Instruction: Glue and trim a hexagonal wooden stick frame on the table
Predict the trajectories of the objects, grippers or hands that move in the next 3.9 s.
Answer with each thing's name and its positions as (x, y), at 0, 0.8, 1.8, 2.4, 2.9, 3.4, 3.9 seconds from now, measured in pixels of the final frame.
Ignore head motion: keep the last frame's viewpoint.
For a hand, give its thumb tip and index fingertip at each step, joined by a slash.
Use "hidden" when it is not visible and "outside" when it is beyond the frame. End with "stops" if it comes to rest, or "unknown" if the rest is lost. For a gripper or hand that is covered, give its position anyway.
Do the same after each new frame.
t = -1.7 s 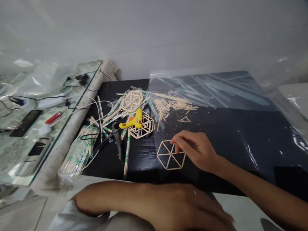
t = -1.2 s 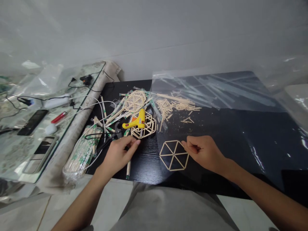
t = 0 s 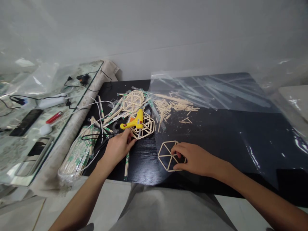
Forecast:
yellow hot glue gun: (136, 121) (136, 121) (108, 94) (111, 97) stops
left hand: (134, 140)/(131, 138) (133, 126)/(135, 121) (107, 98)/(107, 95) (122, 105)/(120, 107) (142, 140)/(140, 134) (144, 134)/(142, 135) (140, 130)/(137, 134)
right hand: (175, 168)/(175, 159) (175, 174)/(172, 157) stops

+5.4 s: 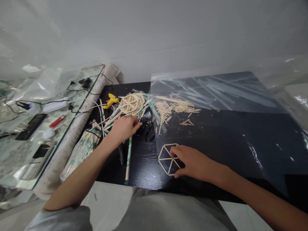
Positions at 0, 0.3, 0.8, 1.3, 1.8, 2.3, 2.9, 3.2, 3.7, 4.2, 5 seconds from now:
black scissors: (147, 127) (147, 127) (140, 131) (133, 127) (142, 119) (134, 117) (140, 120) (142, 118) stops
left hand: (141, 124)/(135, 127) (148, 132)/(142, 129) (137, 139)/(132, 136) (143, 134)/(140, 130) (152, 123)/(146, 119) (147, 119)/(141, 118) (149, 122)/(144, 120) (148, 122)/(142, 120) stops
right hand: (176, 177)/(173, 160) (176, 176)/(174, 160) (175, 176)/(176, 161) (172, 175)/(177, 169) (141, 145)/(144, 149) (153, 137)/(155, 144) (148, 136)/(151, 136) (153, 133)/(154, 132) (156, 131)/(152, 131) (156, 130)/(154, 131) (158, 132)/(158, 135)

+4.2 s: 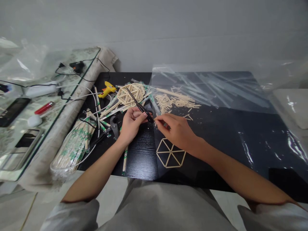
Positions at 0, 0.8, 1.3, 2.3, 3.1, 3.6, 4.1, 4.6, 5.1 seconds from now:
black scissors: (141, 108) (142, 109) (141, 112) (145, 115) (143, 115) (144, 115) (145, 115) (143, 114) (142, 114)
left hand: (148, 112)/(140, 111) (149, 114)/(141, 113) (146, 111)/(140, 110) (152, 116)/(147, 114) (155, 119)/(150, 115) (156, 121)/(151, 117) (158, 123)/(151, 118) (154, 119)/(150, 116) (154, 119)/(149, 116)
right hand: (157, 122)/(155, 123) (159, 125)/(158, 128) (162, 122)/(165, 128) (151, 129)/(152, 129) (146, 136)/(151, 142) (144, 140)/(147, 142) (142, 142)/(148, 143) (145, 139)/(142, 141) (147, 140)/(144, 142)

